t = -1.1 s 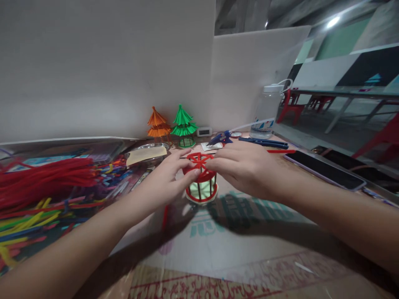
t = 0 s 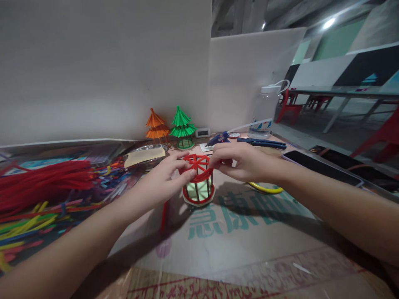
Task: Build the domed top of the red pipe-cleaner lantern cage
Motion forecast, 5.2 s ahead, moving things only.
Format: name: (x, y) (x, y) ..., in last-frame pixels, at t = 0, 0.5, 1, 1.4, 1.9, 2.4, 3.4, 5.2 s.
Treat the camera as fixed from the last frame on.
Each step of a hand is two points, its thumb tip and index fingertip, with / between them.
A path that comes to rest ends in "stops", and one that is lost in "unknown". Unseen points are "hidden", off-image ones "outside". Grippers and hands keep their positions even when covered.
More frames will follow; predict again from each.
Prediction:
red pipe-cleaner lantern cage: (198, 180) (198, 180) (199, 180) (202, 179) (199, 179) (197, 181) (206, 165) (199, 172)
left hand: (198, 170)/(196, 176) (197, 169)/(196, 176) (199, 180)/(197, 175) (197, 180)/(197, 171) (202, 178)/(201, 159) (203, 177)/(199, 154) (201, 186)/(207, 163) (207, 189)/(199, 157)
right hand: (217, 165)/(212, 171) (216, 165)/(211, 172) (217, 167)/(211, 175) (216, 174)/(209, 179) (212, 175)/(209, 183) (209, 172)/(204, 180) (207, 188)/(209, 192) (209, 187)/(212, 186)

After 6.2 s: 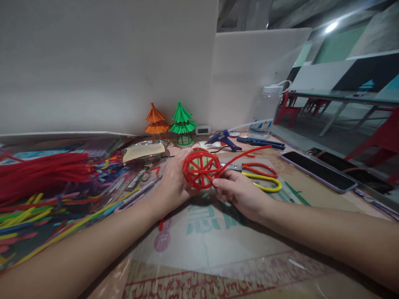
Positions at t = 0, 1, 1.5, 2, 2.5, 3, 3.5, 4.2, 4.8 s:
right hand: (211, 181)/(216, 184) (209, 178)/(214, 183) (208, 176)/(211, 182) (212, 174)/(211, 179) (208, 178)/(209, 184) (213, 173)/(214, 180) (214, 172)/(214, 178) (216, 166)/(213, 176) (211, 173)/(208, 173)

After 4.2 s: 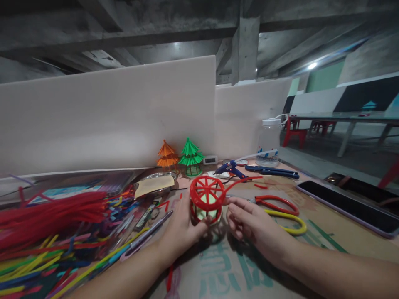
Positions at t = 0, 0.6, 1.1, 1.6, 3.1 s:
red pipe-cleaner lantern cage: (207, 199) (209, 204) (212, 208) (213, 208) (210, 224)
left hand: (208, 215)/(202, 186) (205, 202)/(207, 191) (196, 197)/(199, 186) (207, 192)/(211, 201) (207, 209)/(204, 224)
right hand: (226, 204)/(225, 214) (222, 210)/(219, 209) (220, 216)/(214, 217) (220, 220)/(215, 220) (232, 174)/(236, 171)

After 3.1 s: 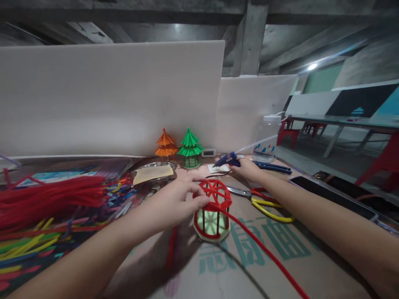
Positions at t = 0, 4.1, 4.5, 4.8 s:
red pipe-cleaner lantern cage: (212, 210) (189, 197) (200, 198) (202, 197)
blue hot glue gun: (229, 159) (258, 175) (235, 155) (230, 160)
left hand: (210, 197)/(205, 210) (185, 183)/(173, 195) (197, 186)/(191, 197) (199, 186)/(191, 197)
right hand: (230, 166)/(233, 164) (242, 180)/(241, 182) (229, 161)/(232, 163) (228, 168)/(232, 166)

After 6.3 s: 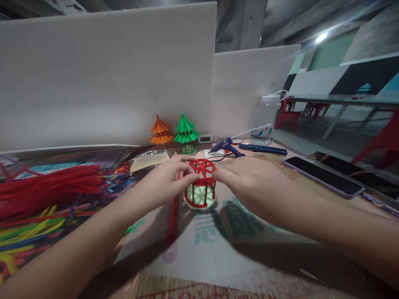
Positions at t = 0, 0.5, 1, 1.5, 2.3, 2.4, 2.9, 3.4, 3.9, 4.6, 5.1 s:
red pipe-cleaner lantern cage: (200, 184) (201, 185) (202, 185) (203, 185) (202, 185) (202, 185) (199, 186) (196, 186) (201, 178) (204, 172) (204, 177)
left hand: (202, 175)/(196, 186) (201, 174)/(193, 185) (200, 176)/(193, 185) (201, 177)/(196, 187) (201, 186)/(201, 186) (201, 188)/(201, 186) (204, 196)/(212, 176) (200, 179)/(203, 168) (203, 183)/(211, 169) (213, 197)/(195, 154) unknown
right hand: (227, 180)/(217, 183) (218, 171)/(214, 179) (215, 173)/(210, 182) (217, 175)/(211, 185) (216, 179)/(209, 188) (216, 180)/(209, 189) (216, 191)/(208, 201) (216, 193)/(219, 199) (208, 201)/(208, 195) (215, 184)/(216, 184) (212, 187)/(216, 188)

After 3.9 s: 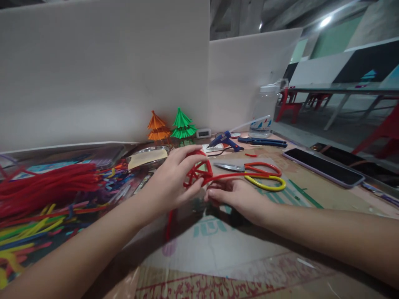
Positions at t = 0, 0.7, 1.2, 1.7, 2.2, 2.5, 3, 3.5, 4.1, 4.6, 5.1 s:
red pipe-cleaner lantern cage: (198, 173) (201, 166) (201, 171) (199, 167) (193, 163) (192, 163) (193, 163) (195, 164) (197, 166) stops
left hand: (200, 178)/(208, 163) (210, 191)/(191, 148) unknown
right hand: (205, 196)/(206, 190) (212, 178)/(213, 179) (210, 182)/(214, 183) (210, 176)/(212, 180) (222, 161)/(218, 167) (212, 167)/(215, 175) (211, 173)/(212, 170) (217, 160)/(220, 166) (213, 169)/(212, 166) (224, 142)/(228, 151) (215, 164)/(215, 164)

